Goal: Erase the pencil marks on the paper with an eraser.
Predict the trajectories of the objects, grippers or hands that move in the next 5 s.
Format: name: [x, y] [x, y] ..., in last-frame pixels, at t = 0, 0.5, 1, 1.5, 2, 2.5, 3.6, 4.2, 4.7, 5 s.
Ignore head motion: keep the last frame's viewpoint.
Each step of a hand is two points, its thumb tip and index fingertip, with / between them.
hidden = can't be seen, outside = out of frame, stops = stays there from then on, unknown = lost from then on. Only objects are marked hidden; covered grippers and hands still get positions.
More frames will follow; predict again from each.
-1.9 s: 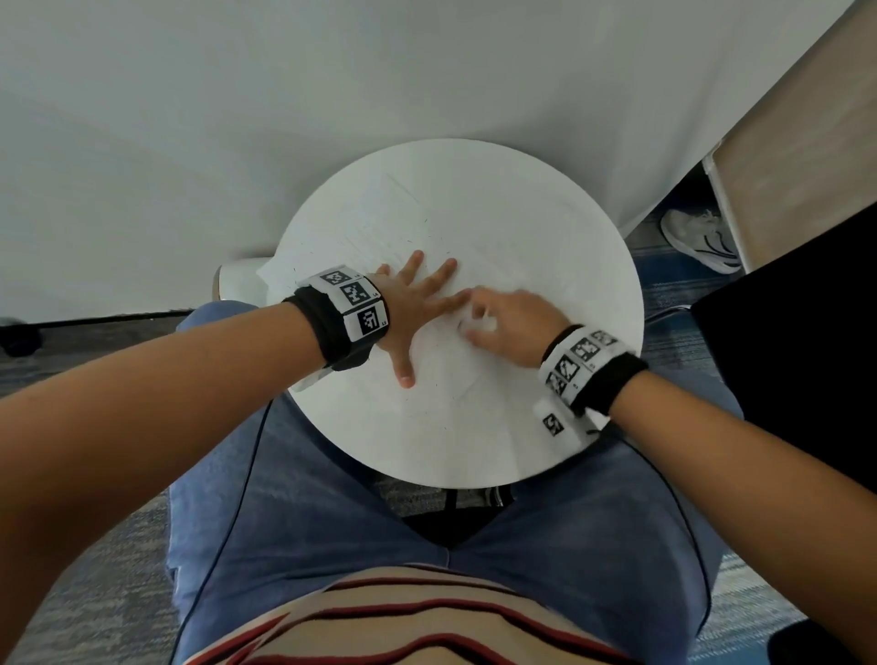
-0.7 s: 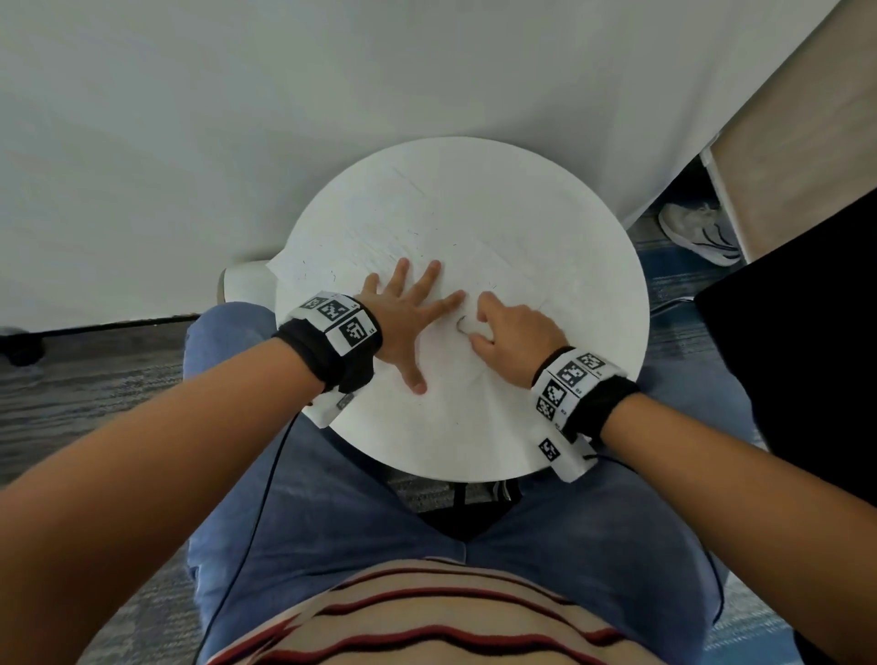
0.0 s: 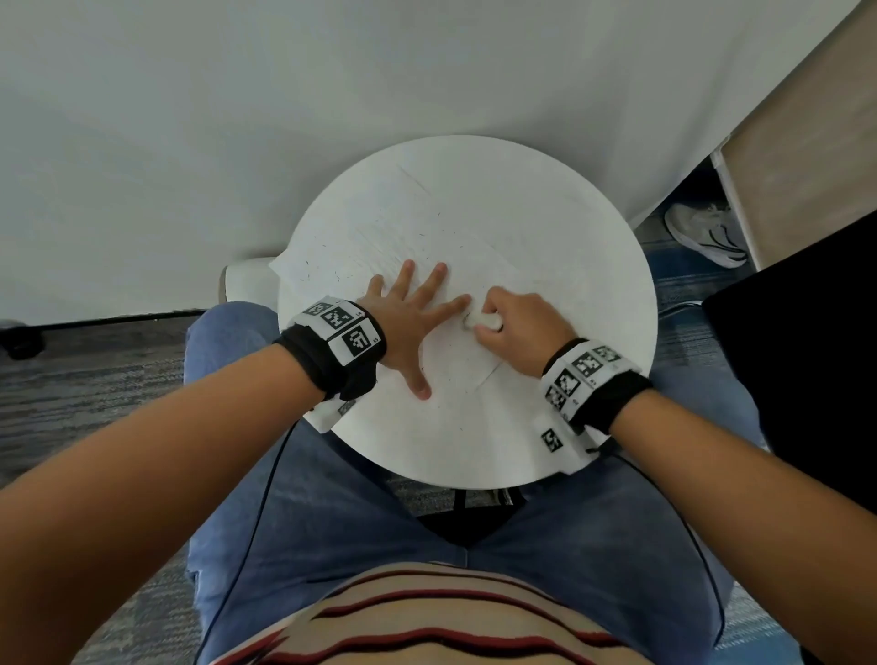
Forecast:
small white eraser: [484, 321] [478, 325] [438, 362] [487, 318] [459, 348] [481, 312] [493, 298] [489, 310] [479, 312] [491, 293]
left hand: [423, 401]/[463, 295] [434, 388]/[450, 281] [433, 389]/[448, 282] [437, 376]/[451, 280] [429, 375]/[439, 270] [435, 375]/[442, 270] [440, 376]/[445, 269] [432, 378]/[439, 268] [438, 368]/[440, 274] [439, 371]/[450, 274]
right hand: [470, 327]/[482, 316] [472, 325]/[488, 315] [434, 367]/[445, 351] [473, 323]/[495, 319] [452, 346]/[465, 335] [471, 313]/[489, 305] [487, 295]/[504, 290] [477, 313]/[491, 301] [473, 311]/[482, 299] [481, 294]/[493, 292]

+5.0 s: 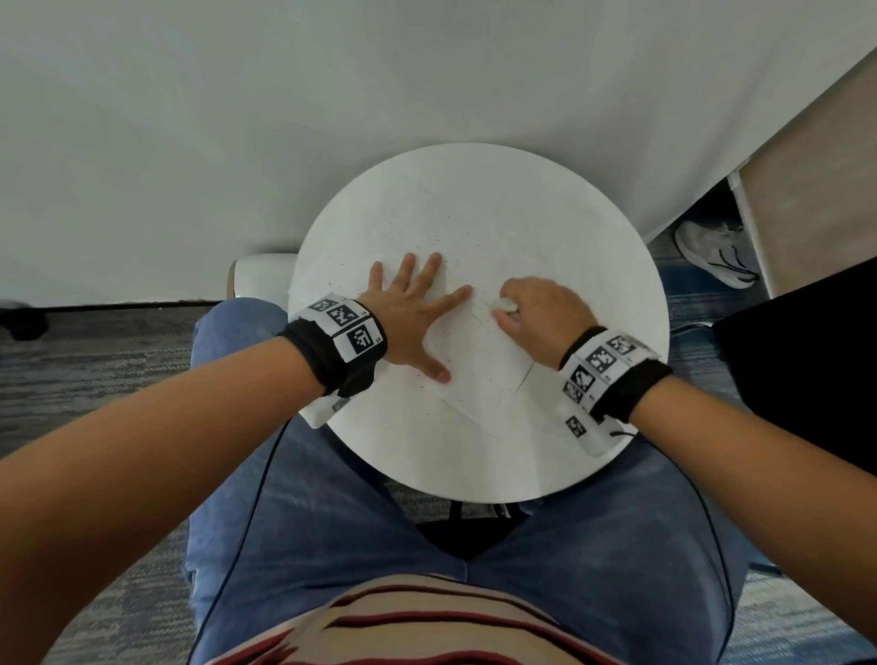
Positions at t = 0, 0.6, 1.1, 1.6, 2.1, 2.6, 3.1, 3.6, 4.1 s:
small white eraser: [506, 304] [516, 287] [484, 322] [490, 321] [510, 314] [494, 327] [506, 307] [474, 358] [502, 312]
left hand: [449, 380]/[465, 282] [446, 384]/[465, 286] [445, 383]/[466, 287] [441, 387]/[461, 282] [441, 388]/[461, 283] [441, 394]/[465, 288] [446, 392]/[466, 285] [446, 394]/[467, 288] [428, 400]/[466, 287]
right hand: [497, 305]/[508, 304] [508, 289]/[518, 289] [483, 317]/[493, 317] [478, 323]/[489, 314] [507, 313]/[518, 307] [484, 329]/[497, 316] [499, 306]/[517, 297] [464, 353]/[477, 342] [497, 310]/[510, 303]

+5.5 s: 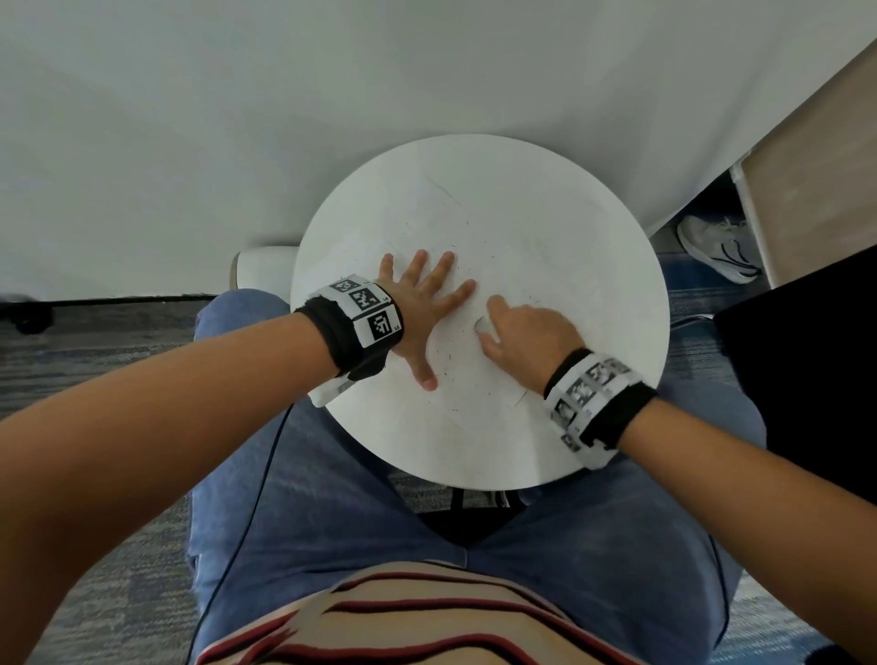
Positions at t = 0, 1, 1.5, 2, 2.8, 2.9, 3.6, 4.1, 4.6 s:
small white eraser: [485, 328] [499, 299] [467, 347] [505, 301] [501, 300] [468, 337] [469, 341] [506, 301] [494, 311]
left hand: [432, 391]/[467, 279] [431, 377]/[472, 270] [433, 378]/[474, 271] [434, 377]/[472, 270] [435, 377]/[473, 269] [435, 378]/[474, 270] [443, 373]/[473, 268] stops
right hand: [483, 325]/[495, 314] [493, 300]/[504, 293] [461, 344]/[470, 341] [497, 303]/[511, 299] [503, 295]/[514, 292] [474, 328]/[480, 320] [464, 340]/[477, 327] [490, 305]/[508, 296] [490, 307]/[506, 296]

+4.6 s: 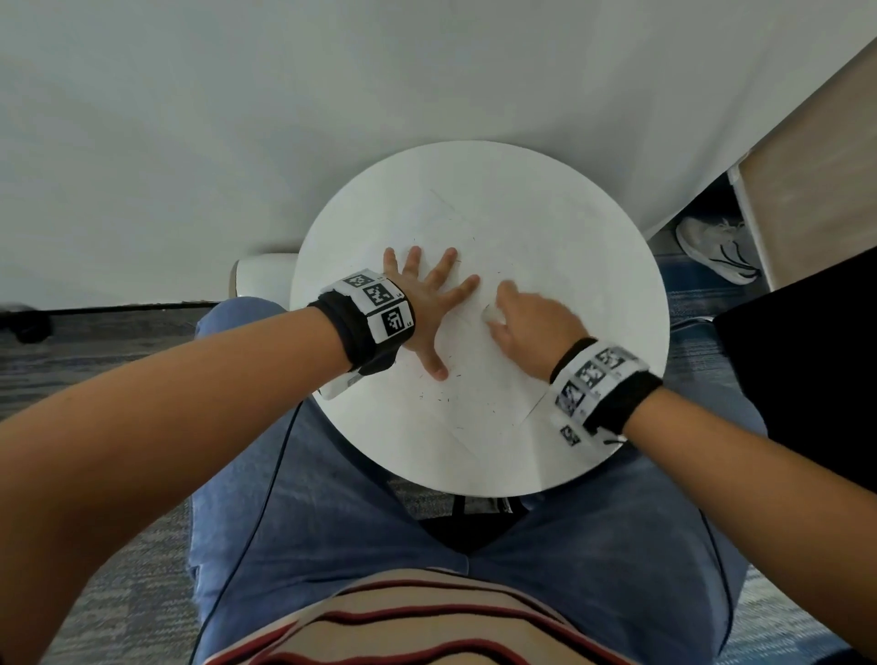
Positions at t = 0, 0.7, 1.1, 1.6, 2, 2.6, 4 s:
small white eraser: [493, 315] [495, 307] [489, 327] [467, 362] [475, 351] [479, 337] [476, 343]
right hand: [489, 312]/[504, 301] [492, 305]/[507, 295] [481, 323]/[499, 312] [460, 364]/[475, 353] [466, 353]/[481, 338] [480, 333]/[492, 322] [468, 341]/[478, 336]

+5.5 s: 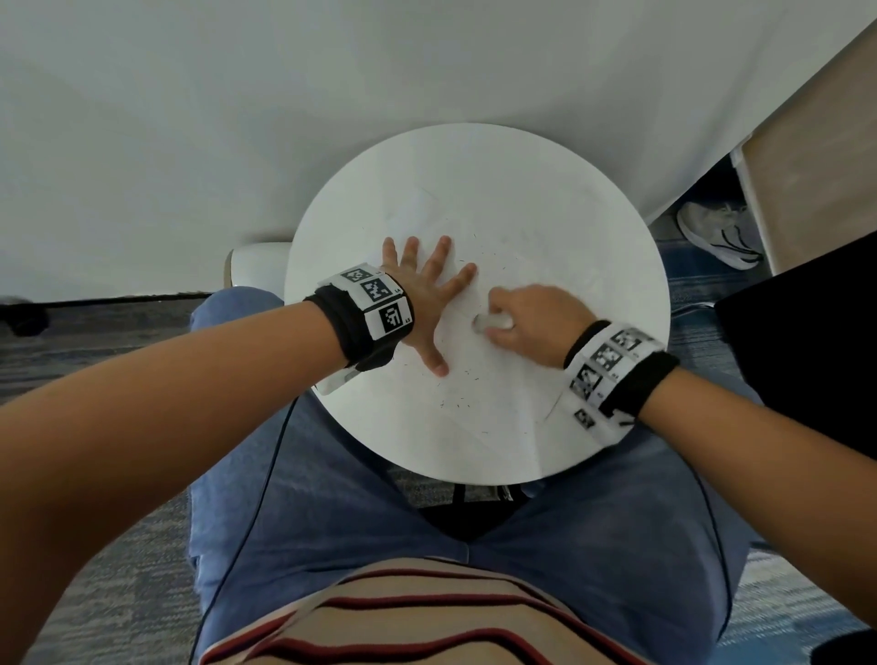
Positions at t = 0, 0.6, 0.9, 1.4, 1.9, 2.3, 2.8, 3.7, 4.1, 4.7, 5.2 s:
small white eraser: [492, 322] [486, 332] [481, 332] [486, 321] [505, 300] [493, 331] [474, 332] [507, 297] [500, 305] [498, 304] [474, 325]
white sheet of paper: [454, 317] [453, 319] [453, 318] [453, 319] [456, 320] [457, 322] [455, 324] [460, 328] [460, 330] stops
right hand: [481, 325]/[495, 315] [479, 333]/[492, 318] [474, 325]/[489, 317] [471, 323]/[492, 319] [500, 297]/[514, 291] [488, 327]/[502, 317] [462, 331]/[478, 324] [504, 294]/[511, 291] [493, 304]/[501, 307] [488, 305]/[503, 306] [472, 320]/[480, 320]

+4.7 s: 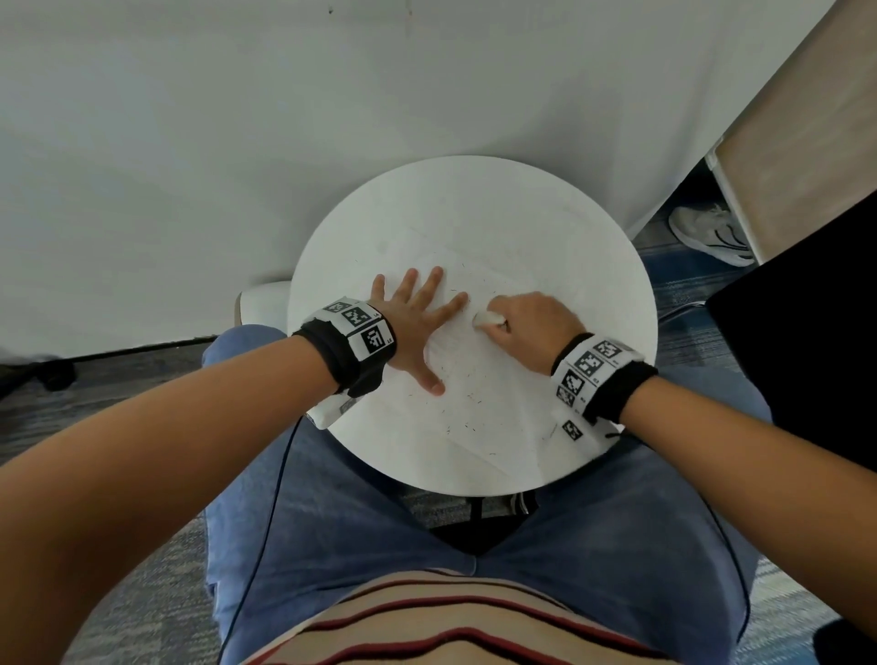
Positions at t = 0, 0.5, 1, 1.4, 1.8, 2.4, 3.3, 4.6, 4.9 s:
small white eraser: [488, 319] [467, 342] [469, 350] [480, 331] [485, 319] [462, 377] [486, 309] [472, 341] [459, 359]
right hand: [477, 321]/[493, 321] [463, 337]/[473, 337] [459, 353]/[471, 350] [464, 338]/[475, 328] [474, 324]/[490, 315] [456, 380]/[463, 363] [481, 311]/[494, 299] [464, 343]/[477, 329] [453, 360]/[459, 342]

